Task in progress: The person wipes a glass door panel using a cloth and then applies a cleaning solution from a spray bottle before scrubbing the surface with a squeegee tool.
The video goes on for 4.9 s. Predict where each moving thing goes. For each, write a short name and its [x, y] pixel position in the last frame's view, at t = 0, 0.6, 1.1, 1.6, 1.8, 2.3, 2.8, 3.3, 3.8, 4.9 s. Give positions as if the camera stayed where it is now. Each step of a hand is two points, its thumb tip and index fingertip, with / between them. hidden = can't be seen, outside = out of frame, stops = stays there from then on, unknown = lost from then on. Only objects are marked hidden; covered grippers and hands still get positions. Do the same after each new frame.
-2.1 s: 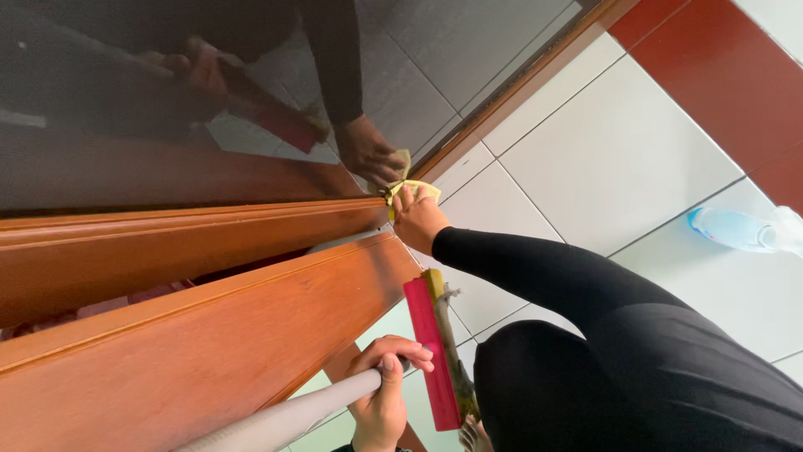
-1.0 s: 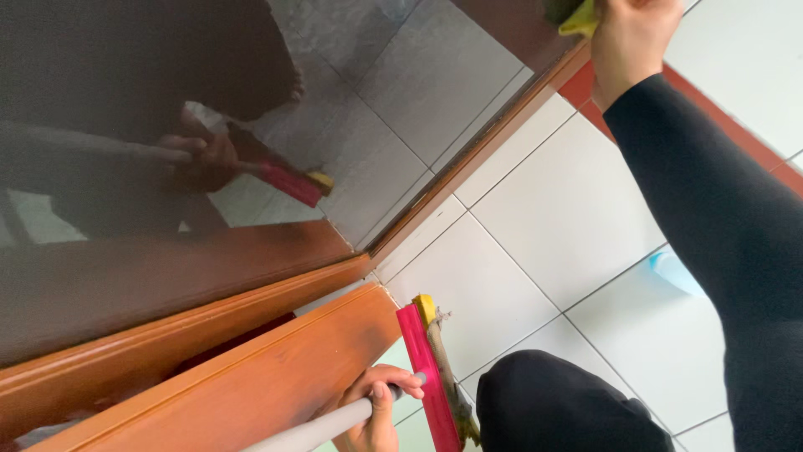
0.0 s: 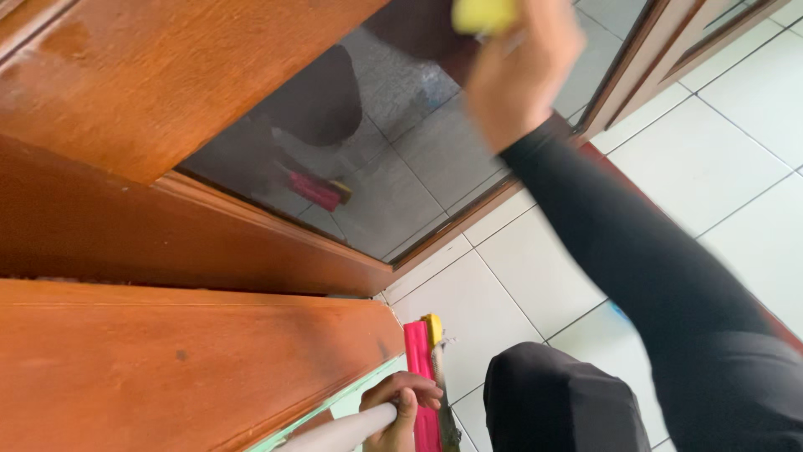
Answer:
yellow cloth: [484, 15] [310, 160] [324, 161] [337, 162] [315, 198] [531, 75] [409, 164] [400, 195] [550, 129] [528, 152]
pink squeegee with long gray handle: [386, 414] [386, 389] [370, 405] [377, 410] [380, 407] [388, 402] [385, 406] [379, 420] [382, 424] [382, 429]
left hand: [408, 388]/[428, 392] [406, 359]/[434, 364] [386, 377]/[413, 382] [397, 380]/[423, 386] [401, 378]/[425, 383] [409, 372]/[432, 379] [403, 378]/[426, 384] [400, 390]/[423, 397] [402, 394]/[425, 403] [403, 402]/[422, 407]
right hand: [481, 57]/outside [334, 190]/[298, 200] [604, 33]/[598, 11] [360, 189]/[321, 182] [333, 225]/[300, 227] [559, 86]/[538, 74] [414, 188]/[391, 184] [422, 204]/[397, 213] [562, 123]/[557, 122] [536, 152]/[531, 145]

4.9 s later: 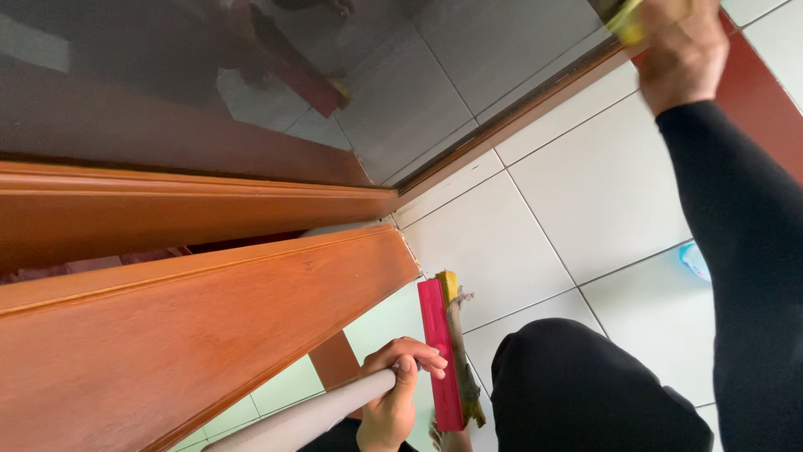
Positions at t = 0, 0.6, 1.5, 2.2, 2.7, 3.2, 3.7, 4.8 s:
yellow cloth: [631, 20] [500, 101] [527, 230] [516, 297] outside outside outside outside
pink squeegee with long gray handle: [384, 379] [390, 373] [416, 330] [452, 300] outside outside outside outside
clear blue spray bottle: [695, 261] [695, 261] [695, 261] [695, 261] [750, 382] outside outside outside
left hand: [410, 354]/[432, 357] [411, 350]/[434, 352] [459, 310]/[455, 294] [504, 319]/[498, 313] outside outside outside outside
right hand: [644, 20]/[640, 8] [485, 125]/[497, 92] [548, 235]/[522, 212] [738, 313]/outside [716, 394]/[768, 366] outside outside outside

